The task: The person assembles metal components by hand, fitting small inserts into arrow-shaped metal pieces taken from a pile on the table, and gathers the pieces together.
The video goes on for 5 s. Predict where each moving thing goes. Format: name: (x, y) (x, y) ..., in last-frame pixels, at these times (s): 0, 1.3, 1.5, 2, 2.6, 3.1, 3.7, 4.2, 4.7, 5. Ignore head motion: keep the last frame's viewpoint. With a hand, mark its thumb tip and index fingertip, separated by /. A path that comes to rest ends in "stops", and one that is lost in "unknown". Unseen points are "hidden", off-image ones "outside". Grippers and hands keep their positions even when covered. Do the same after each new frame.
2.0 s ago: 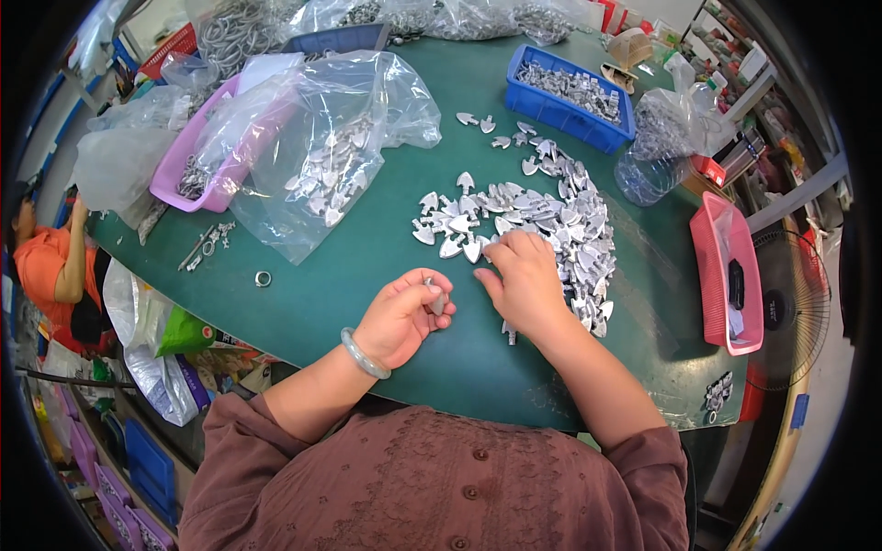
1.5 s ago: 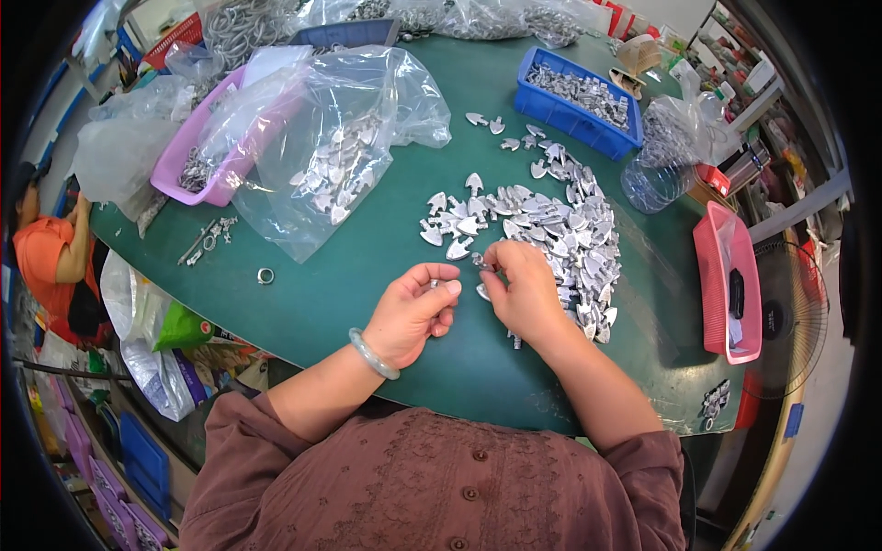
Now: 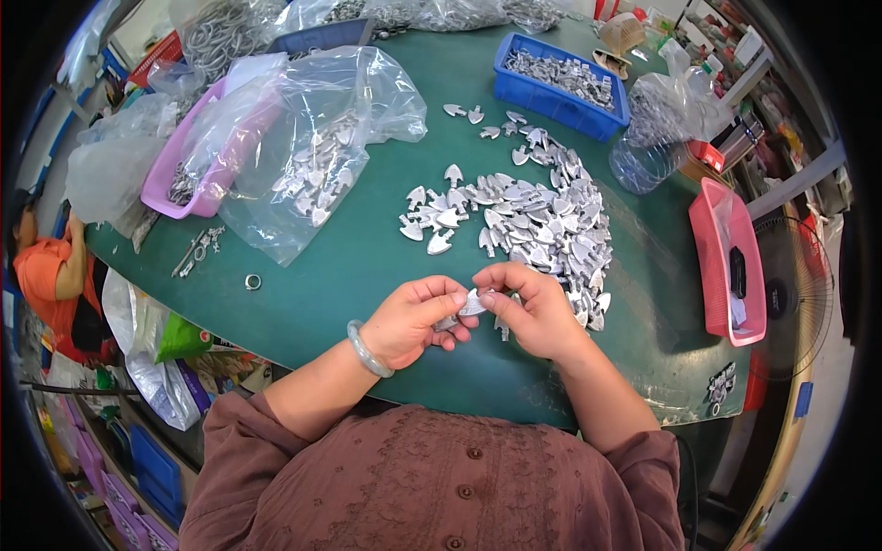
handful of arrow-shaped metal pieces: (445, 322) (462, 304) (457, 300) (444, 296) hidden hidden (448, 310) (449, 310) (469, 334) (469, 334)
arrow-shaped metal piece: (502, 326) (502, 326) (502, 326) (495, 304) (487, 291) (477, 296) (463, 301) (461, 303) hidden hidden
arrow-shaped metal piece: hidden hidden hidden hidden hidden (521, 306) (522, 312) (519, 299) (504, 316) (501, 316)
left hand: (456, 292)/(466, 296) (480, 318)/(486, 288) (469, 316)/(476, 288) (468, 303)/(474, 286) (466, 284)/(470, 295) (459, 275)/(461, 289) (452, 272)/(459, 281) (454, 273)/(458, 282) (486, 302)/(491, 307) (490, 304)/(491, 310)
right hand: (488, 298)/(482, 283) (512, 292)/(500, 277) (522, 315)/(508, 300) (507, 321)/(510, 295) (500, 308)/(490, 298) (533, 302)/(525, 281) (524, 328)/(521, 298) (522, 295)/(525, 290) (510, 295)/(510, 294) (517, 290)/(507, 292)

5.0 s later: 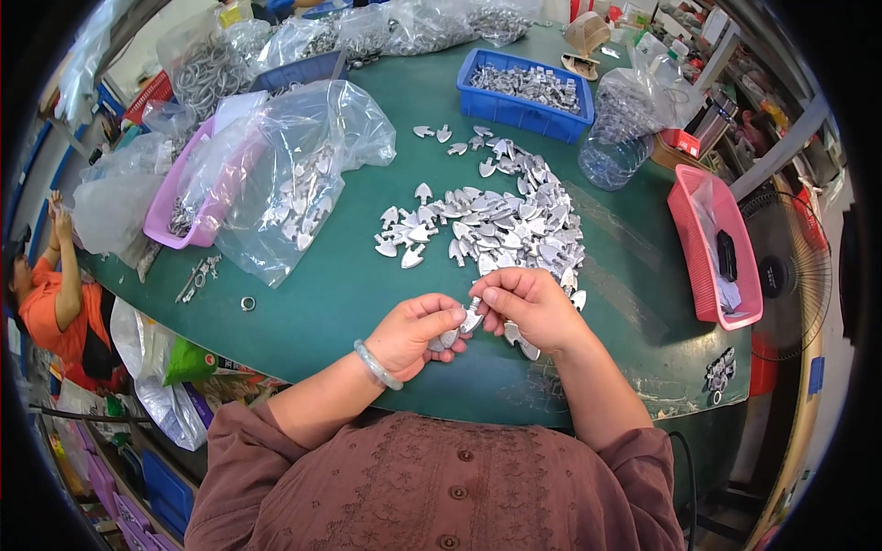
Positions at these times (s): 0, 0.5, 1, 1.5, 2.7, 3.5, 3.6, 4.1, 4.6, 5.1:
handful of arrow-shaped metal pieces: (442, 339) (451, 349) (435, 331) (427, 332) (463, 335) (467, 339) (463, 336) (453, 331) (450, 327) (464, 340)
arrow-shaped metal piece: hidden hidden (490, 308) (490, 308) (491, 315) (488, 314) (484, 311) (464, 314) hidden hidden
left hand: (459, 309)/(462, 315) (464, 313)/(474, 313) (444, 302)/(450, 300) (445, 307)/(447, 304) (479, 305)/(486, 298) (480, 306)/(494, 298) (476, 303)/(492, 296) (462, 289)/(481, 294) (466, 301)/(471, 294) (481, 301)/(489, 312)
right hand: (483, 293)/(474, 296) (478, 309)/(475, 308) (513, 328)/(506, 313) (514, 305)/(516, 297) (509, 322)/(506, 317) (508, 318)/(503, 304) (511, 317)/(503, 302) (517, 314)/(520, 299) (524, 299)/(524, 296) (516, 317)/(510, 313)

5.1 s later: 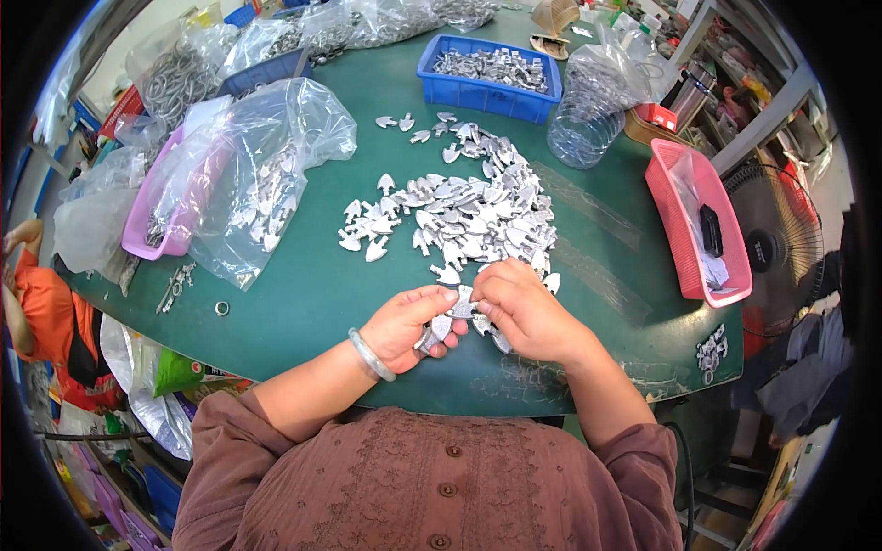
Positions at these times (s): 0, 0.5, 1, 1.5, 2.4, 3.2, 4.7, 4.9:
handful of arrow-shaped metal pieces: (434, 332) (428, 329) (420, 317) (420, 331) (421, 329) (431, 345) (423, 339) (423, 338)
arrow-shaped metal piece: (462, 304) (438, 322) hidden hidden hidden hidden hidden hidden
arrow-shaped metal piece: hidden (468, 294) (466, 302) (458, 308) (436, 318) hidden hidden hidden
left hand: (449, 291)/(459, 302) (438, 303)/(450, 294) (426, 306)/(438, 279) (437, 296)/(446, 299) (429, 301)/(442, 292) (448, 309)/(459, 315) (431, 308)/(442, 297) (434, 311)/(442, 301)
right hand: (485, 306)/(480, 302) (485, 303)/(482, 287) (479, 308)/(479, 295) (477, 314)/(465, 293) (494, 340)/(491, 321) (482, 334)/(471, 291) (503, 327)/(513, 324) (496, 330)/(501, 321)

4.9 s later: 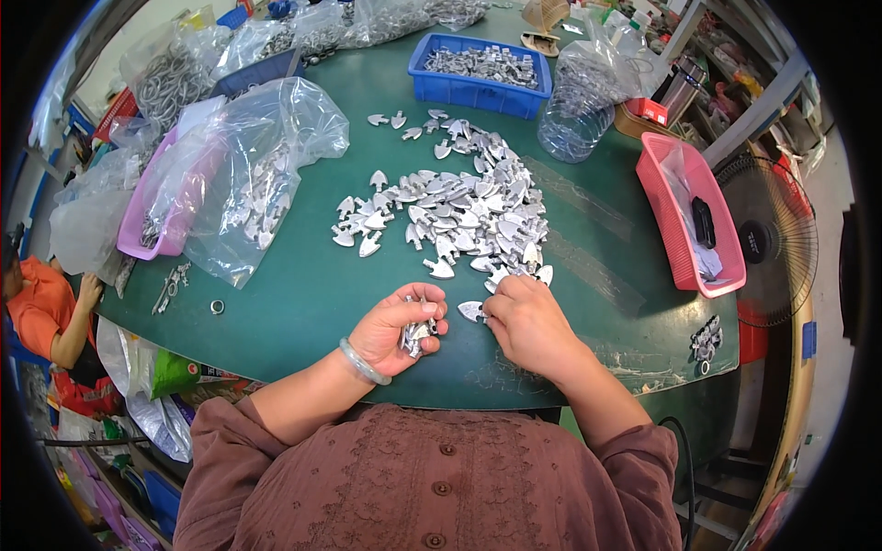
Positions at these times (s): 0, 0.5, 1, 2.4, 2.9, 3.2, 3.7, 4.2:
handful of arrow-shaped metal pieces: (416, 332) (413, 336) (425, 347) (425, 338) (435, 353) (436, 353) (423, 338) (247, 318)
arrow-shaped metal piece: hidden hidden hidden (491, 315) (473, 319) (462, 312) (437, 310) hidden
left hand: (427, 305)/(435, 294) (425, 303)/(434, 299) (440, 308)/(447, 309) (434, 310)/(442, 295) (456, 320)/(459, 314) (455, 319)/(462, 301) (437, 322)/(453, 291) (225, 280)/(241, 267)
right hand: (490, 323)/(494, 314) (482, 318)/(485, 312) (479, 318)/(483, 308) (502, 315)/(492, 316) (485, 319)/(473, 319) (480, 328)/(476, 317) (458, 331)/(456, 317) (445, 342)/(436, 328)

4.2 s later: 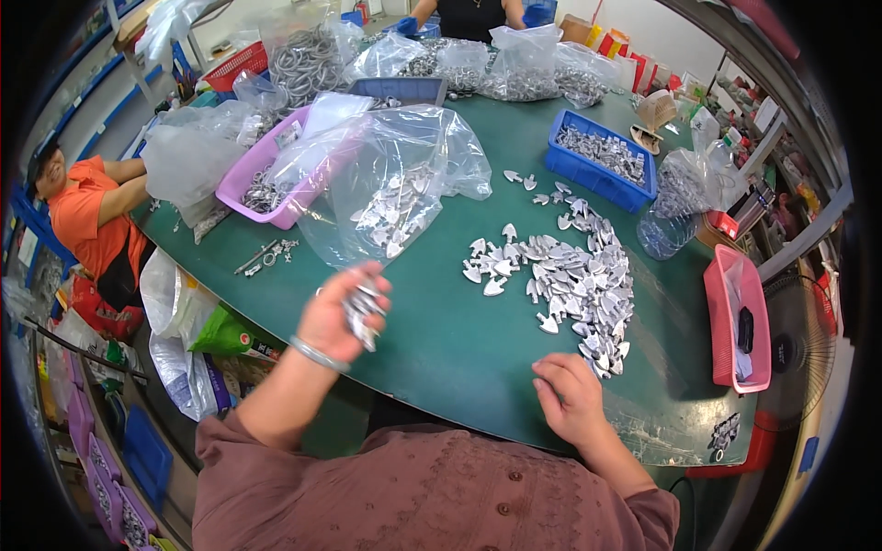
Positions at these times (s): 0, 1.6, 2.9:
pile of arrow-shaped metal pieces: (579, 275) (568, 306) (567, 315)
left hand: (352, 269)/(371, 263) (525, 255)/(529, 243) (548, 266)/(556, 256)
right hand: (540, 380)/(540, 366) (577, 252)/(579, 234) (566, 257)/(575, 247)

